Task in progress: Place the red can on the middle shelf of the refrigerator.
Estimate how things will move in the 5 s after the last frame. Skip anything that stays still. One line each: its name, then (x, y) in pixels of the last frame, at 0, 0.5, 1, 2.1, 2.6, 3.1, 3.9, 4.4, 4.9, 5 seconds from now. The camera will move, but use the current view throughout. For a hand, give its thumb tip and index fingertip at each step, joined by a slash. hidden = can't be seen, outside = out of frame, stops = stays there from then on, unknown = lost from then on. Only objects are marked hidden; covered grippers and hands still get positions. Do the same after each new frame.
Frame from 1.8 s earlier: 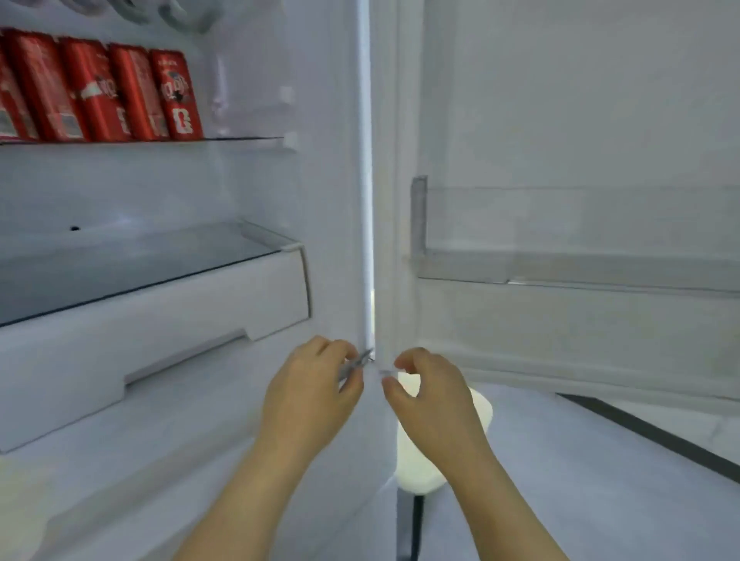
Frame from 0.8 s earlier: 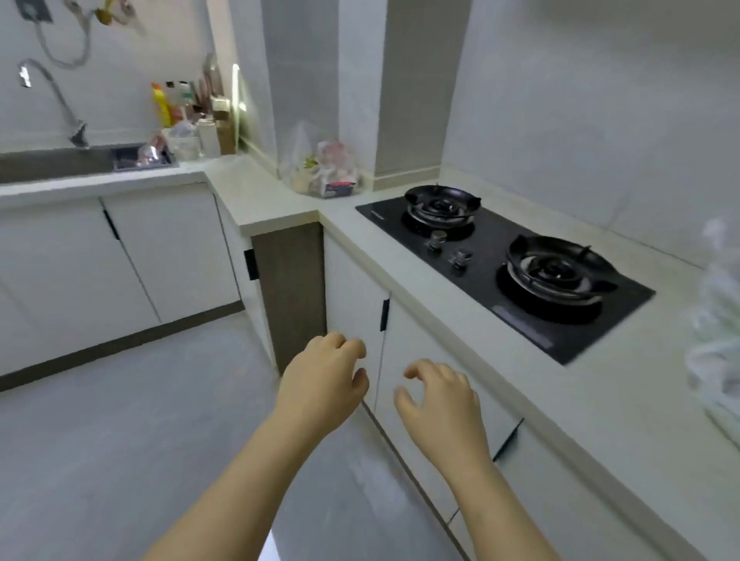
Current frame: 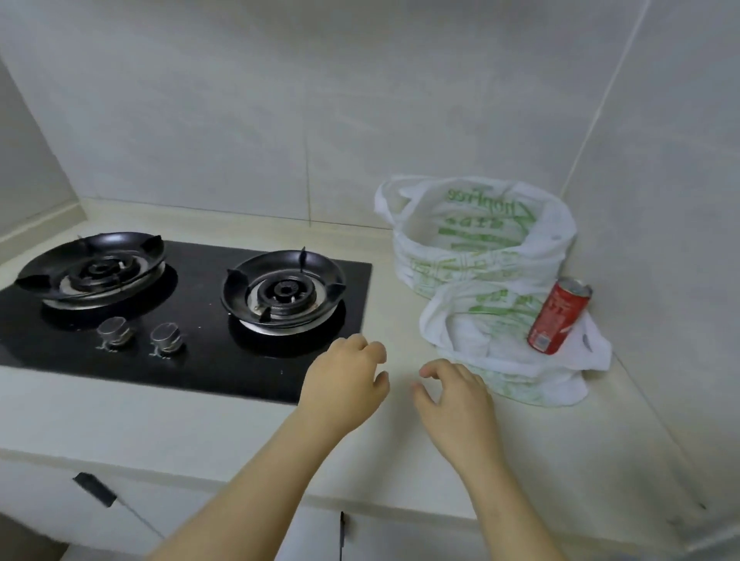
red soda can: (560, 316) (560, 316) (545, 322) (511, 280) (467, 304) (346, 379) hidden hidden hidden hidden
left hand: (389, 360)/(387, 342) (492, 316)/(486, 306) (500, 305)/(495, 298) (480, 248)/(491, 259) (450, 263)/(451, 274) (310, 356)/(315, 365) unknown
right hand: (416, 379)/(418, 365) (538, 319)/(538, 313) (551, 284)/(569, 256) (550, 247)/(574, 233) (518, 260)/(521, 258) (383, 324)/(389, 324) unknown

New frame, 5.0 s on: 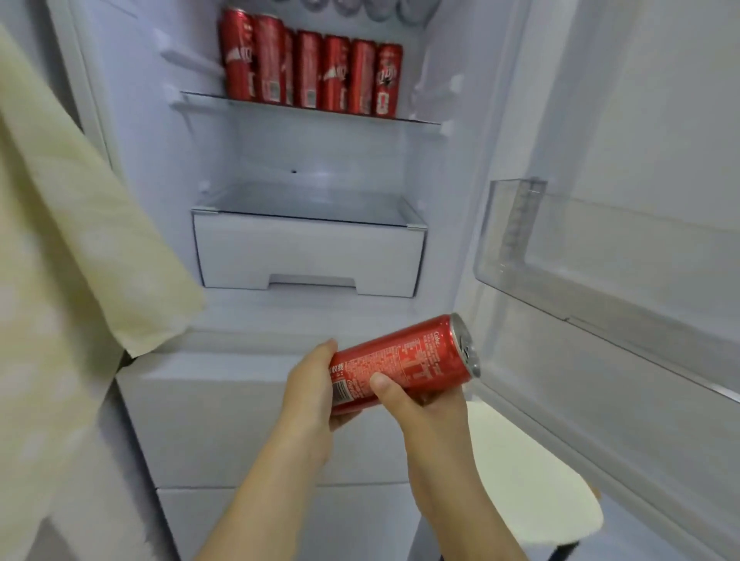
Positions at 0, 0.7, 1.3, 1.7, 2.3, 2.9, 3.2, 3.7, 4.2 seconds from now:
red soda can: (401, 363) (278, 176) (265, 43) (280, 34) (292, 55) (297, 63) (294, 63) (291, 59) (290, 58)
left hand: (340, 336)/(355, 352) (265, 184)/(277, 195) (247, 63)/(255, 53) (264, 68)/(264, 67) (262, 78)/(261, 75) (261, 77)/(260, 74) (262, 79)/(262, 76) (262, 81)/(260, 77) (260, 77)/(259, 68)
right hand: (363, 382)/(392, 345) (271, 180)/(293, 166) (263, 32)/(280, 27) (271, 19)/(292, 17) (274, 46)/(305, 43) (287, 73)/(310, 72) (302, 79)/(309, 69) (277, 80)/(287, 76) (289, 81)/(300, 70)

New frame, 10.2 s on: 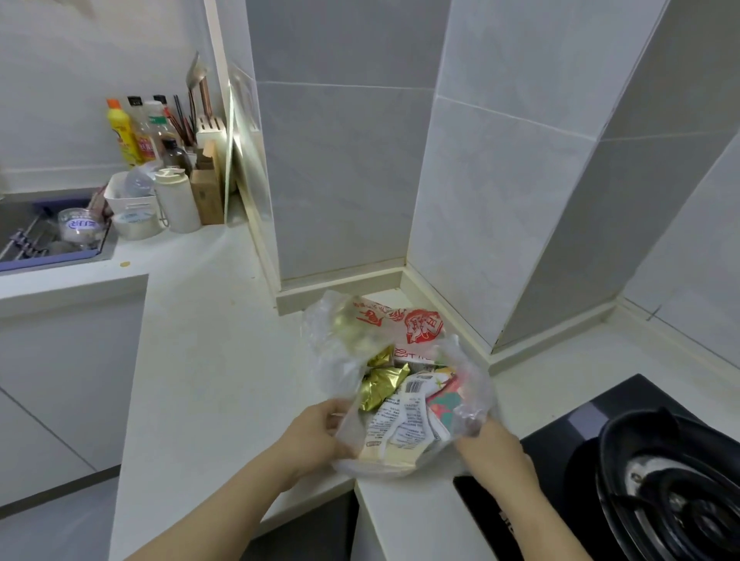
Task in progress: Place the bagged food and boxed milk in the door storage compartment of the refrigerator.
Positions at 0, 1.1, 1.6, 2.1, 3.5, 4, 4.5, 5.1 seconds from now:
gold foil food packet: (383, 385) (383, 385) (383, 385) (383, 385) hidden hidden hidden (371, 429)
gold foil food packet: (379, 357) (379, 357) (379, 357) (379, 357) (393, 398) (398, 407) (398, 414) (396, 396)
clear plastic bag with red logo: (399, 382) (393, 375) (397, 381) (398, 402) (398, 395) (416, 391) (420, 384) (416, 391)
small blue sachet: hidden hidden (364, 327) (364, 327) hidden hidden (305, 376) (275, 388)
beige food packet with barcode label: (400, 426) (400, 426) (400, 426) (400, 426) (400, 426) (413, 453) (428, 448) (408, 446)
left hand: (356, 451)/(362, 409) (362, 322)/(339, 288) (368, 314)/(360, 333) (348, 317)/(337, 319) (378, 399)/(350, 358) (373, 437)/(355, 365) (337, 390)/(350, 382) (361, 418)/(355, 414)
right hand: (456, 421)/(459, 418) (444, 355)/(455, 332) (455, 363)/(450, 368) (467, 361)/(467, 377) (473, 445)/(481, 406) (424, 417)/(443, 377) (455, 437)/(443, 426) (396, 409)/(403, 369)

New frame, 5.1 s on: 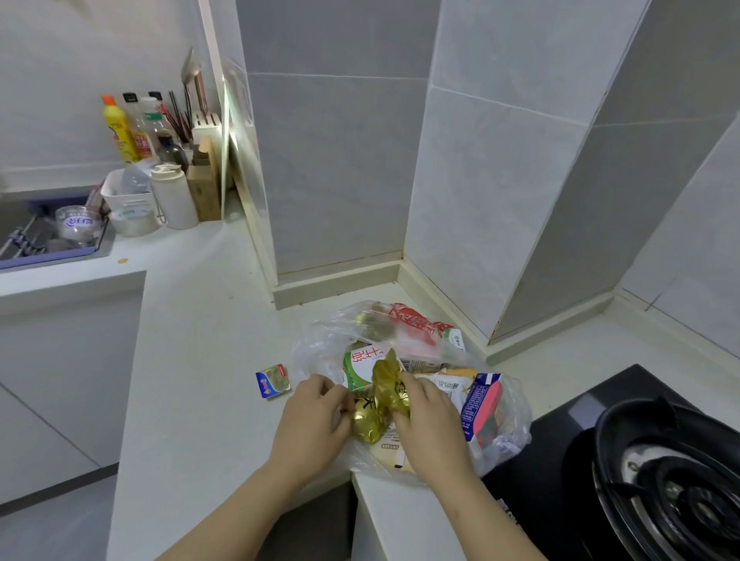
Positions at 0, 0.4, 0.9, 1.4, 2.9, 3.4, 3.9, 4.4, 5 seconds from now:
gold foil food packet: (365, 419) (366, 417) (345, 385) (182, 429) hidden hidden hidden hidden hidden
gold foil food packet: (391, 386) (389, 386) (411, 378) (257, 436) hidden hidden hidden hidden hidden
left hand: (358, 410)/(352, 406) (376, 420)/(364, 381) (364, 399)/(337, 388) (225, 434)/(202, 406) unknown
right hand: (392, 401)/(399, 360) (393, 400)/(397, 360) (394, 387)/(407, 359) (264, 416)/(261, 406) unknown

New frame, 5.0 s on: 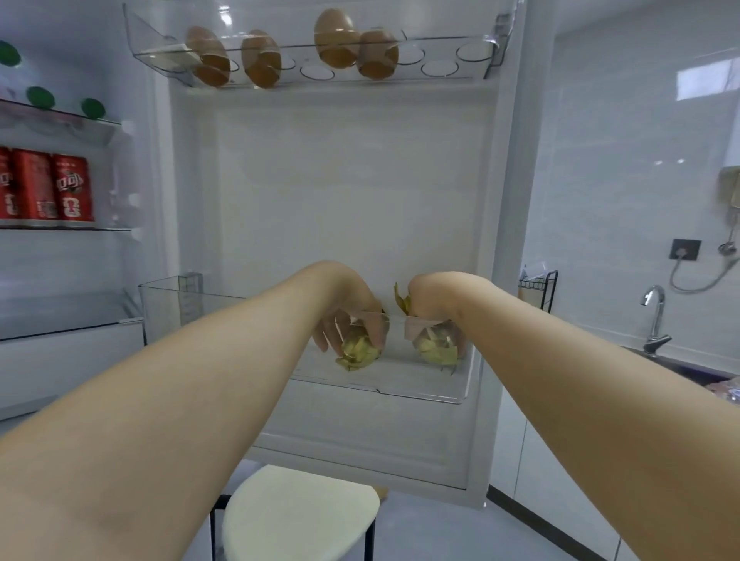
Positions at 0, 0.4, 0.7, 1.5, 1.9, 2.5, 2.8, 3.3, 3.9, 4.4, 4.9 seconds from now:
gold foil food packet: (358, 346) (370, 340) (370, 347) (376, 348) (376, 348) hidden hidden hidden hidden hidden hidden
left hand: (379, 348)/(366, 339) (393, 337)/(380, 327) (383, 324)/(385, 320) (381, 275)/(380, 273) (576, 303)/(559, 293) outside outside outside outside outside outside
right hand: (410, 337)/(425, 332) (413, 343)/(424, 330) (389, 314)/(409, 323) (419, 275)/(426, 282) (597, 327)/(593, 322) outside outside outside outside outside outside

